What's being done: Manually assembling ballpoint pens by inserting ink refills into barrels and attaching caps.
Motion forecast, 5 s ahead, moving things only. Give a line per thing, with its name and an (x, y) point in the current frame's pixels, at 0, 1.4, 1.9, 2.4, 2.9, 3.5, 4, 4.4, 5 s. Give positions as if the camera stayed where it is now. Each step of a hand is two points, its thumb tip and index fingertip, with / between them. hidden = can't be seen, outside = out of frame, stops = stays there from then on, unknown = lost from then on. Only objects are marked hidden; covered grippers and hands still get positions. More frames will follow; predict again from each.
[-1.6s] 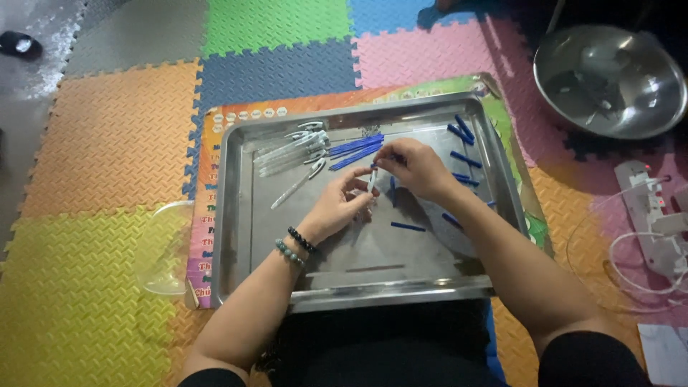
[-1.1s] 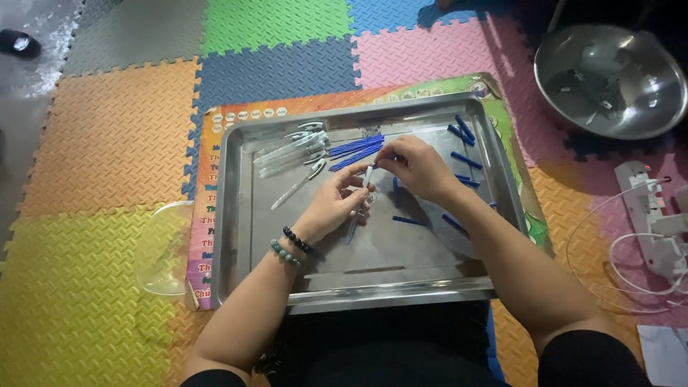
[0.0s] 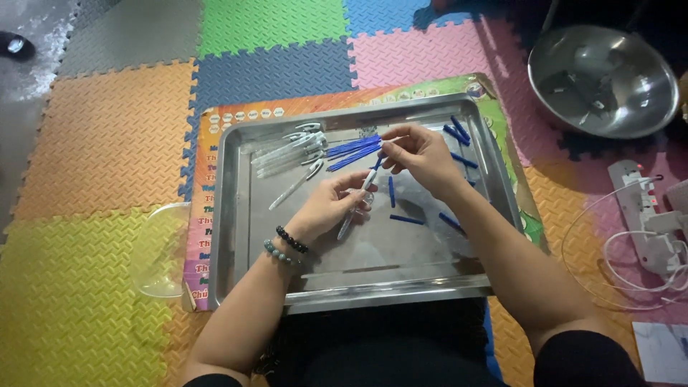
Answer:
clear pen barrel with white clip: (358, 204) (350, 181) (347, 183) (348, 182) (348, 183) (349, 184) (350, 184) (354, 183) (485, 66)
clear pen barrel with white clip: (296, 185) (296, 185) (296, 185) (296, 185) (296, 185) (296, 185) (296, 185) (296, 185) (310, 172)
left hand: (363, 192)/(372, 173) (349, 186)/(355, 175) (348, 187)/(354, 176) (348, 185)/(354, 175) (351, 187)/(357, 177) (350, 188)/(356, 179) (352, 188)/(358, 178) (352, 188)/(357, 177) (322, 175)/(321, 160)
right hand: (384, 146)/(383, 138) (391, 139)/(393, 137) (387, 148)/(390, 144) (380, 160)/(379, 160) (382, 160)/(378, 166) (377, 149)/(387, 175) (377, 148)/(392, 180) (383, 151)/(387, 174) (531, 65)/(528, 58)

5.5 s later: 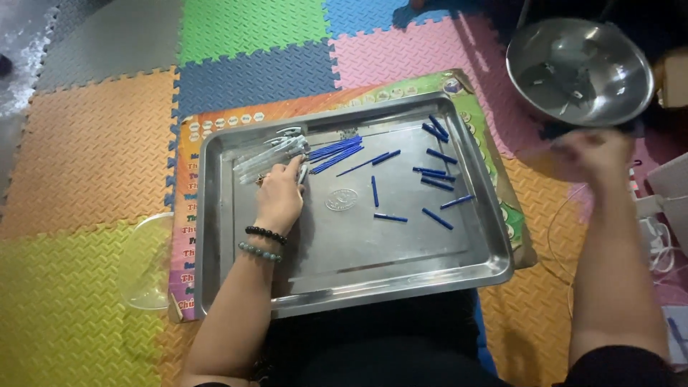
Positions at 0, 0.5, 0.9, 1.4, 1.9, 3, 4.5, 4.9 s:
clear pen barrel with white clip: (302, 174) (301, 171) (312, 171) (328, 194) (333, 194) (324, 189) (328, 180) (330, 183)
left hand: (297, 188)/(299, 158) (298, 182)/(303, 165) (313, 178)/(318, 158) (336, 171)/(337, 148) (344, 176)/(345, 162) (330, 174)/(331, 154) (333, 181)/(338, 160) (335, 184)/(342, 163)
right hand: (567, 146)/(572, 140) (385, 131)/(378, 125) (367, 131)/(368, 125) (360, 150)/(358, 147) (355, 160)/(350, 154) (389, 166)/(386, 160) (375, 143)/(376, 141) (373, 145)/(374, 143)

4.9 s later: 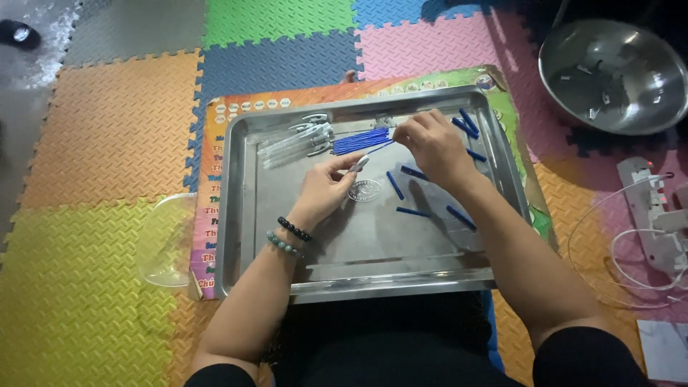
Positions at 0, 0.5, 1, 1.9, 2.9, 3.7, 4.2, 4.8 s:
clear pen barrel with white clip: (350, 174) (355, 175) (352, 184) (356, 184) (355, 171) (356, 169) (356, 169) (450, 104)
short blue pen plunger: (414, 173) (414, 173) (414, 173) (398, 135) (392, 143) (394, 150) hidden hidden
left hand: (354, 175)/(363, 155) (356, 179)/(366, 158) (359, 172)/(361, 145) (365, 173)/(368, 151) (356, 179)/(367, 163) (358, 178)/(364, 160) (358, 175)/(361, 152) (347, 155)/(344, 136)
right hand: (396, 137)/(398, 135) (392, 145)/(394, 140) (391, 148)/(383, 124) (392, 148)/(385, 114) (395, 139)/(391, 132) (399, 153)/(390, 148) (391, 153)/(385, 151) (491, 94)/(492, 86)

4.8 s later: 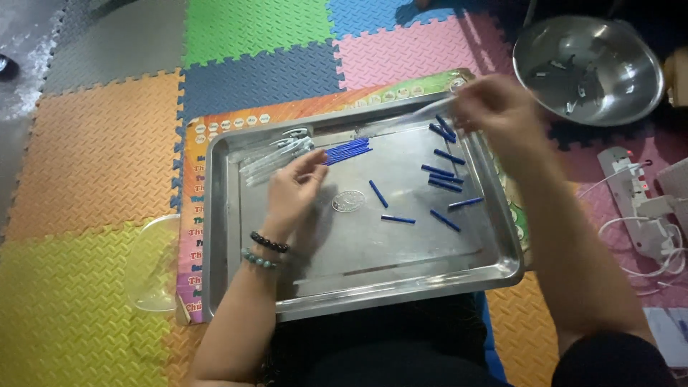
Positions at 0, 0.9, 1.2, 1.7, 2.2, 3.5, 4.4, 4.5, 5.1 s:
clear pen barrel with white clip: hidden (296, 173) (301, 170) (325, 173) (346, 191) (335, 192) (339, 204) (339, 202) (347, 198)
short blue pen plunger: (378, 193) (378, 193) (378, 193) (378, 193) (378, 193) hidden (362, 168) (361, 160) (359, 156)
left hand: (327, 167)/(323, 149) (293, 180)/(294, 169) (299, 179)/(301, 166) (333, 178)/(329, 155) (348, 182)/(350, 161) (339, 179)/(338, 151) (345, 196)/(353, 175) (345, 191)/(351, 172) (345, 187)/(355, 172)
right hand: (459, 100)/(460, 92) (477, 79)/(474, 68) (368, 128)/(354, 125) (373, 138)/(371, 134) (353, 144)/(357, 139) (366, 154)/(364, 147) (368, 161)/(363, 157) (363, 159)/(361, 143) (362, 148)/(360, 146)

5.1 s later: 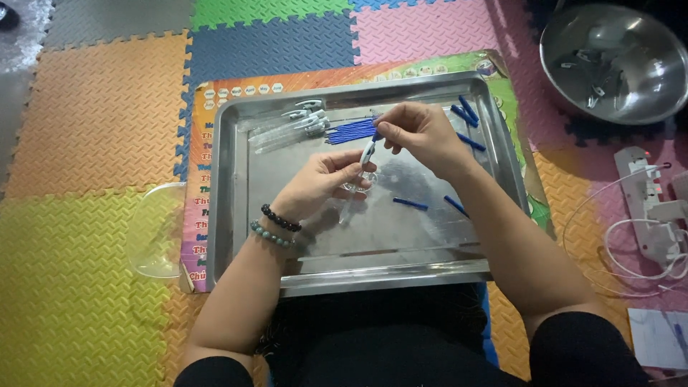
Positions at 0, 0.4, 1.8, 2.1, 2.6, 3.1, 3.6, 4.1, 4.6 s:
clear pen barrel with white clip: (359, 177) (357, 181) (350, 180) (349, 180) (347, 172) (338, 170) (341, 168) stops
short blue pen plunger: (376, 134) (371, 142) (370, 143) (369, 142) (361, 149) (336, 145) (339, 139) (339, 147) (340, 145)
thin blue ink refill: hidden hidden hidden hidden hidden hidden (390, 139) (399, 120) (385, 134)
left hand: (358, 166)/(369, 151) (358, 166)/(368, 152) (355, 161)/(365, 152) (353, 161)/(364, 152) (351, 165)/(361, 146) (338, 160)/(335, 118) (342, 166)/(339, 123) (347, 164)/(341, 120) (350, 162)/(344, 120)
right hand: (379, 126)/(376, 123) (376, 140)/(373, 137) (376, 139)/(373, 137) (375, 139)/(374, 138) (376, 128)/(373, 129) (376, 128)/(381, 127) (393, 125)/(393, 120) (380, 145)/(380, 138) (350, 152)/(357, 143)

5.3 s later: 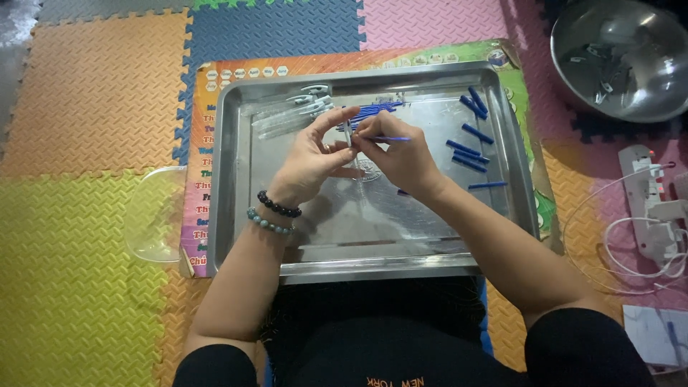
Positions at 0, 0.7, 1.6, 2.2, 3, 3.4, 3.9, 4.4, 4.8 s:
clear pen barrel with white clip: (353, 156) (352, 154) (361, 167) (356, 176) (345, 158) (352, 158) (360, 159) (357, 149) (360, 157)
short blue pen plunger: (348, 131) (346, 129) (376, 127) (400, 114) (412, 139) (419, 154) (419, 154) (404, 148) (387, 112)
thin blue ink refill: (385, 139) (397, 133) (412, 94) (438, 82) (380, 125) (415, 81) (400, 93) hidden hidden
left hand: (359, 152)/(353, 108) (357, 150)/(350, 102) (369, 165)/(366, 128) (367, 177)/(369, 149) (356, 152)/(351, 123) (361, 157)/(364, 126) (370, 161)/(372, 129) (364, 147)/(361, 119) (365, 160)/(368, 131)
right hand: (355, 140)/(363, 136) (357, 138)/(368, 134) (375, 111)/(383, 125) (410, 88)/(404, 94) (401, 125)/(399, 118) (406, 87)/(390, 89) (384, 111)/(380, 102) (410, 152)/(415, 147) (395, 101)/(409, 86)

